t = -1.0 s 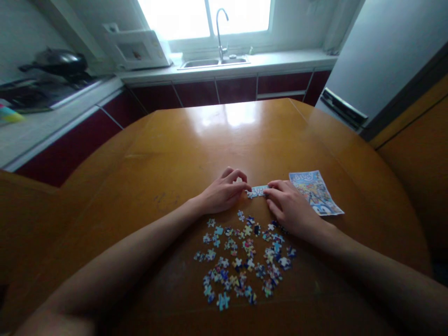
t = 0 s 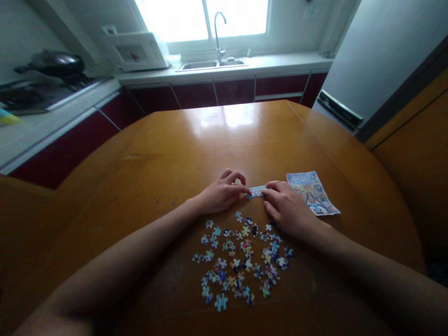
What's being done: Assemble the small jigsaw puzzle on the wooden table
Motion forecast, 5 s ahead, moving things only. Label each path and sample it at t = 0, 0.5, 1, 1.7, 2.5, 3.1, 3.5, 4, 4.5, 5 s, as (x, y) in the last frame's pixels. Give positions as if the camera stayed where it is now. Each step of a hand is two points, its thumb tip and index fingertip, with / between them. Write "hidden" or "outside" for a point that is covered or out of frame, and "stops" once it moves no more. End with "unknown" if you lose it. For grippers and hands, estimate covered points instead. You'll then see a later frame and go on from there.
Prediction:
light blue jigsaw piece: (217, 231) (217, 231) (217, 231) (217, 231) (217, 231) (217, 233) (225, 210) (227, 206) (227, 206) (242, 193)
left hand: (241, 194)/(251, 196) (235, 190)/(246, 197) (231, 190)/(245, 193) (232, 181)/(238, 187) (224, 180)/(227, 186) (220, 230)/(217, 227) (230, 198)/(225, 205) (224, 202)/(230, 197) (228, 209)/(227, 207) (245, 193)/(242, 191)
right hand: (266, 201)/(261, 196) (266, 201)/(261, 195) (267, 201)/(261, 196) (274, 195)/(266, 190) (270, 205)/(270, 211) (269, 207)/(270, 212) (269, 206)/(269, 211) (269, 208)/(270, 212) (269, 208)/(269, 211) (268, 192)/(267, 198)

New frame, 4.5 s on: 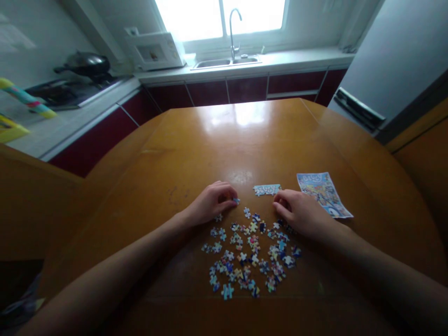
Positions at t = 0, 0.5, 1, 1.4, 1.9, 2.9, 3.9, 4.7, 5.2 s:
light blue jigsaw piece: (236, 201) (251, 189) stops
left hand: (237, 204)/(235, 202) (254, 190)/(250, 187) (253, 192)/(250, 188) (252, 191)/(256, 194) (244, 189)/(255, 190) (241, 188)/(250, 189) (240, 190)/(253, 186) (241, 187)/(255, 190) (236, 181)/(249, 180)
right hand: (277, 206)/(277, 209) (277, 190)/(276, 196) (272, 193)/(270, 199) (272, 193)/(269, 198) (272, 193)/(266, 194) (274, 197)/(266, 189) (269, 203)/(266, 186) (270, 205)/(267, 188) (273, 200)/(268, 185)

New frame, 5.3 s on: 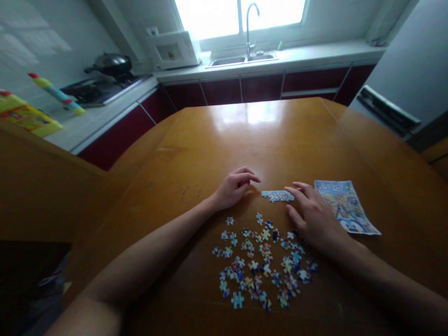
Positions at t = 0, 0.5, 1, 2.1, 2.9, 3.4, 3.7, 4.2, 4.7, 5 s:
left hand: (249, 182)/(260, 183) (232, 207)/(234, 207) (231, 211)/(232, 213) (228, 236)/(232, 236) (222, 239)/(227, 234) (229, 226)/(236, 226) (234, 281)/(231, 274) (235, 267)/(242, 250) (232, 264)/(252, 226) (229, 210)/(234, 205)

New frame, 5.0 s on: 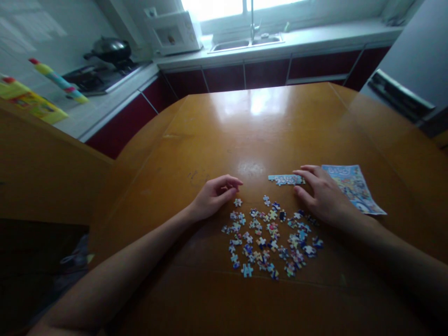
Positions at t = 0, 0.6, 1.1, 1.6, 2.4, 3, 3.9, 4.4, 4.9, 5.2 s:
left hand: (237, 191)/(241, 187) (230, 182)/(234, 180) (234, 186)/(237, 186) (235, 188)/(238, 188) (236, 188)/(239, 189) (238, 191)/(241, 192) (240, 194)/(243, 194) stops
right hand: (296, 187)/(293, 174) (296, 187)/(293, 174) (300, 184)/(295, 177) (310, 195)/(310, 202) (319, 187)/(318, 194) (314, 192)/(305, 196) (285, 234)/(298, 229) (290, 237)/(289, 237) (296, 241)/(301, 244) (290, 229)/(294, 232)

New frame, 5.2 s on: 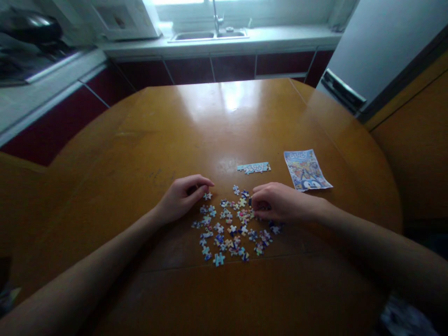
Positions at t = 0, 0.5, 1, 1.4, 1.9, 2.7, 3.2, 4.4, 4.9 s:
right hand: (257, 214)/(261, 216) (283, 233)/(283, 231) (287, 215)/(289, 221) (286, 229)/(285, 232) (279, 195)/(281, 197) (260, 206)/(267, 212) (257, 189)/(249, 192) (258, 192)/(249, 198) (256, 196)/(248, 202)

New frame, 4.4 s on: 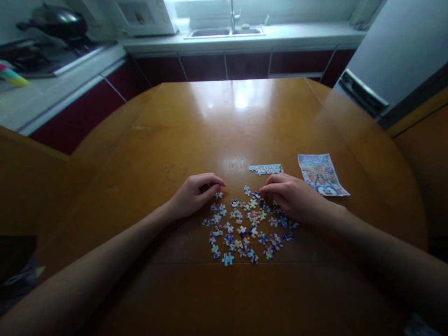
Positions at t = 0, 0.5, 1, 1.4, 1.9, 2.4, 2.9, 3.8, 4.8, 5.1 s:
left hand: (220, 187)/(224, 188) (220, 187)/(224, 188) (219, 188)/(224, 188) (220, 188)/(224, 189) (220, 188)/(225, 189) (220, 189)/(224, 189) (221, 191)/(225, 191) (222, 191)/(226, 193) (241, 241)/(243, 228) (235, 238)/(240, 230)

